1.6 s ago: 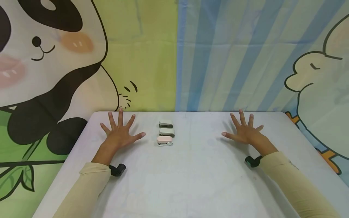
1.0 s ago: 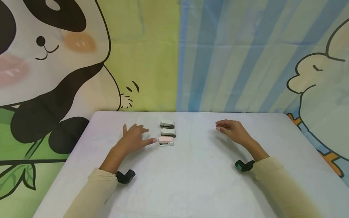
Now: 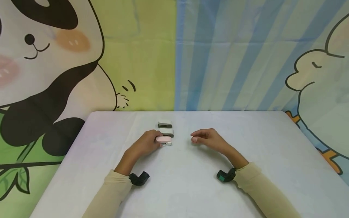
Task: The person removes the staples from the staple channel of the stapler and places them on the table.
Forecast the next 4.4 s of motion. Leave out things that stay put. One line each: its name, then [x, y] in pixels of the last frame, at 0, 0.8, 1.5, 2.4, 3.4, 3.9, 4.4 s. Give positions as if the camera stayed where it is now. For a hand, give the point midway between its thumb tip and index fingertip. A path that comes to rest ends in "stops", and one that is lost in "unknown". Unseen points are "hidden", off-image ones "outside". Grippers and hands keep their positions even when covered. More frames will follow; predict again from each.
pink mini stapler: [164, 140] [177, 150] [181, 154] [180, 155] [181, 149] stops
left hand: [161, 142] [174, 154] [175, 157] [174, 161] [175, 155] stops
right hand: [192, 138] [181, 148] [176, 156] [176, 157] [180, 147] [183, 149] [185, 146]

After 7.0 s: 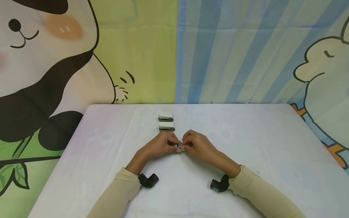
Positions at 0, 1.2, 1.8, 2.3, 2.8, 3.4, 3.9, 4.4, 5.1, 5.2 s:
pink mini stapler: [181, 148] [188, 146] [188, 146] [187, 147] [187, 146] [188, 146] [188, 146] [193, 144] [207, 129] [209, 126]
small silver staple strip: [181, 144] [199, 126] [192, 116] stops
left hand: [180, 150] [178, 151] [178, 151] [178, 151] [178, 151] [178, 151] [178, 151] [184, 147] [198, 131] [200, 129]
right hand: [181, 147] [199, 129] [193, 117] [190, 115] [194, 116] [191, 127] [196, 141] [201, 139] [217, 126] [219, 123]

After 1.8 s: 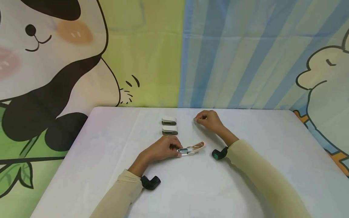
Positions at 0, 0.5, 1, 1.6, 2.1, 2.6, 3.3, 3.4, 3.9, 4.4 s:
pink mini stapler: [190, 150] [190, 150] [190, 149] [190, 149] [191, 149] [195, 147] [210, 133] [211, 130] [217, 123] [218, 121]
left hand: [180, 154] [180, 154] [181, 154] [180, 154] [181, 154] [186, 150] [201, 135] [202, 133] [208, 125] [209, 121]
right hand: [196, 121] [193, 118] [196, 120] [194, 130] [198, 145] [204, 143] [220, 130] [221, 127] [227, 120] [227, 117]

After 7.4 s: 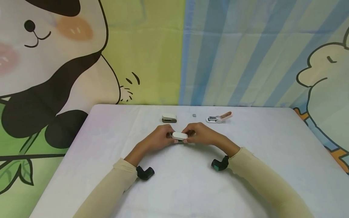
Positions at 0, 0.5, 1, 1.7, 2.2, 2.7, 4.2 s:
white and olive mini stapler: [180, 137] [187, 146] [188, 148] [186, 148] [188, 147] [188, 147] [190, 147]
left hand: [175, 140] [182, 150] [182, 153] [181, 153] stops
right hand: [182, 139] [189, 149] [182, 148] [180, 150] [184, 146] [188, 144] [187, 137]

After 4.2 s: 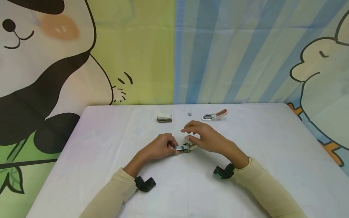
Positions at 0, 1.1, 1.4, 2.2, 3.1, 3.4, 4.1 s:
white and olive mini stapler: [187, 147] [179, 150] [179, 150] [180, 150] [183, 150] [186, 148] [188, 147]
small silver staple strip: [179, 147] [178, 147] [178, 147] [179, 148] [182, 144] [184, 139] [191, 129]
right hand: [182, 138] [181, 150] [179, 149] [179, 148] [182, 144] [185, 139] [193, 130]

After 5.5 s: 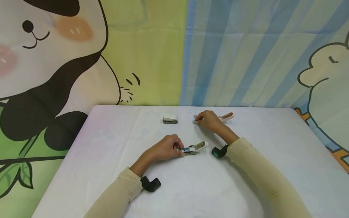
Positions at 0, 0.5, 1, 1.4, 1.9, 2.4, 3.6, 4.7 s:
white and olive mini stapler: [192, 149] [192, 149] [192, 149] [193, 149] [193, 149] [194, 148] [216, 131] [215, 130]
left hand: [182, 153] [182, 153] [182, 153] [182, 154] [182, 154] [183, 153] [206, 134] [204, 131]
right hand: [195, 121] [196, 121] [201, 129] [200, 142] [202, 148] [203, 147] [225, 129] [223, 118]

